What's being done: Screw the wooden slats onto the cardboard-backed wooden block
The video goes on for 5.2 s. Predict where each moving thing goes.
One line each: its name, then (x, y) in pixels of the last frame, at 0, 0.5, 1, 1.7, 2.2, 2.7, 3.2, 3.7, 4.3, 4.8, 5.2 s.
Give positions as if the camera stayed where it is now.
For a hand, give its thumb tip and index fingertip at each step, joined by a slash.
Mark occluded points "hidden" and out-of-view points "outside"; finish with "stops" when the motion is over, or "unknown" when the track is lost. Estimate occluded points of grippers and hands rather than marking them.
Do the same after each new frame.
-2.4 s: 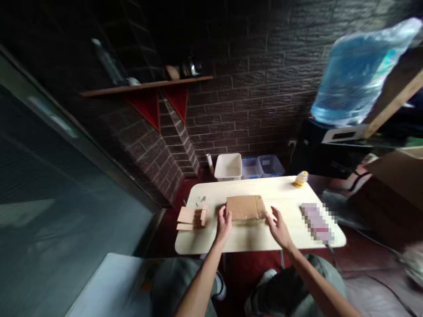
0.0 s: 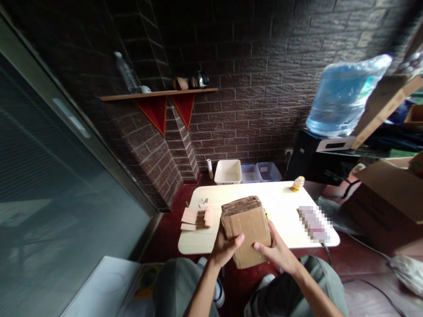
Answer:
cardboard-covered block: (247, 232) (254, 236) (256, 239) (259, 234) (269, 240) (267, 238) (255, 238) (254, 234) (255, 228) (253, 225) (251, 226)
left hand: (242, 235)/(236, 219) (251, 242)/(245, 224) (252, 242)/(244, 222) (254, 244)/(238, 210) (261, 262)/(243, 215) (261, 249)/(241, 208) (243, 215)/(240, 211) (244, 223)/(238, 219) (249, 234)/(240, 219) (250, 242)/(238, 221) (247, 246)/(238, 225)
right hand: (257, 246)/(259, 219) (261, 242)/(265, 215) (262, 244)/(265, 216) (267, 248)/(271, 213) (278, 263)/(282, 220) (274, 245)/(278, 211) (263, 244)/(267, 221) (263, 237)/(267, 219) (265, 233)/(269, 216) unknown

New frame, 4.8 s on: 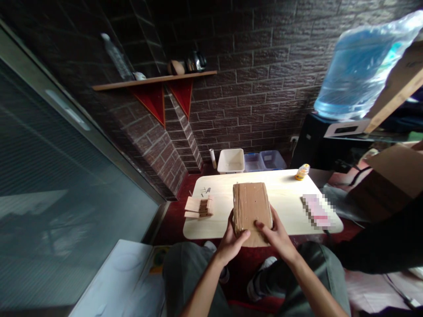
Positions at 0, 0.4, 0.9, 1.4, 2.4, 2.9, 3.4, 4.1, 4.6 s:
cardboard-covered block: (252, 213) (251, 214) (250, 216) (248, 209) (248, 203) stops
wooden slat with holes: (198, 214) (198, 214) (198, 214) (198, 214) (199, 212) (206, 219) (249, 225) (249, 212) (264, 196)
left hand: (249, 230)/(238, 209) (246, 233)/(238, 213) (244, 233)/(236, 216) (245, 220)/(238, 211) (189, 204)/(183, 204) (198, 219)/(196, 224) (235, 225)/(234, 230) (238, 214)/(236, 218) (239, 214)/(234, 210)

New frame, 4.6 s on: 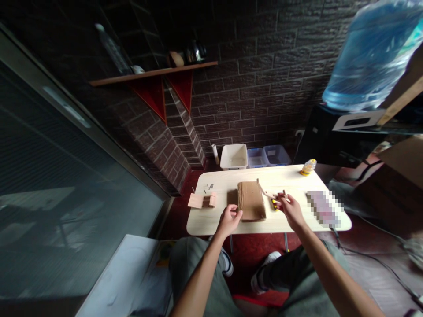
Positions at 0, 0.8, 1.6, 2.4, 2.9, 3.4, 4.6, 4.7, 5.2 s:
wooden slat with holes: (268, 194) (282, 197) (270, 202) (276, 194) (280, 198) (274, 200) (272, 195) (273, 195) (276, 199)
left hand: (242, 212)/(237, 207) (233, 204)/(230, 202) (244, 226)/(243, 224) (248, 228)/(244, 219) (243, 200)/(236, 192) (232, 206)/(225, 200) (206, 190)/(205, 191) (206, 190)/(205, 191) (206, 182)/(206, 182)
right hand: (278, 195)/(278, 195) (289, 210)/(288, 209) (279, 215)/(275, 215) (273, 213)/(272, 210) (285, 217)/(278, 213) (279, 218)/(273, 216) (277, 210)/(272, 210) (278, 212)/(273, 211) (279, 218)/(275, 216)

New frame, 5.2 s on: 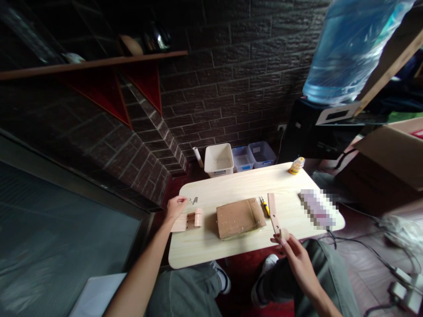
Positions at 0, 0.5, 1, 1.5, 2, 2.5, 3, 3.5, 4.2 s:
cardboard-covered block: (241, 218) (241, 218) (237, 227) (234, 235) stops
wooden slat with holes: (274, 217) (265, 217) (255, 217) (253, 228) (253, 228) (251, 224) (253, 220) (259, 217) (253, 224)
small metal screw: (188, 200) (216, 218) (226, 231) (229, 237) (234, 232) (240, 226) stops
left hand: (188, 201)/(188, 200) (212, 219)/(212, 217) (222, 231)/(223, 228) (226, 240)/(226, 236) (231, 234)/(231, 229) (238, 227)/(238, 225) stops

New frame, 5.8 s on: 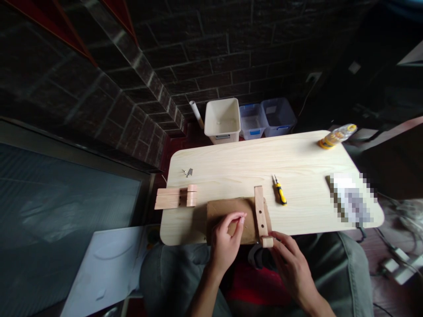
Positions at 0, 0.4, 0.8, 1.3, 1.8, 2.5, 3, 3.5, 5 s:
wooden slat with holes: (261, 216) (261, 214) (261, 214) (263, 215) (263, 215) (263, 219) (264, 221) (263, 222) (263, 228)
small metal screw: (246, 214) (247, 214) (263, 224) (265, 226) hidden hidden hidden hidden hidden
left hand: (243, 222)/(244, 216) (244, 221)/(245, 215) (261, 227)/(266, 224) (262, 229)/(266, 226) (263, 233)/(268, 230) (264, 235)/(270, 234) (262, 236)/(268, 231) (258, 238)/(265, 230) (263, 243)/(268, 243)
right hand: (275, 251)/(265, 241) (275, 249)/(265, 239) (275, 249)/(265, 238) (275, 251)/(265, 238) (276, 252)/(267, 240) (277, 255)/(266, 241) (288, 248)/(277, 234) (275, 243)/(262, 232) (273, 247)/(264, 241)

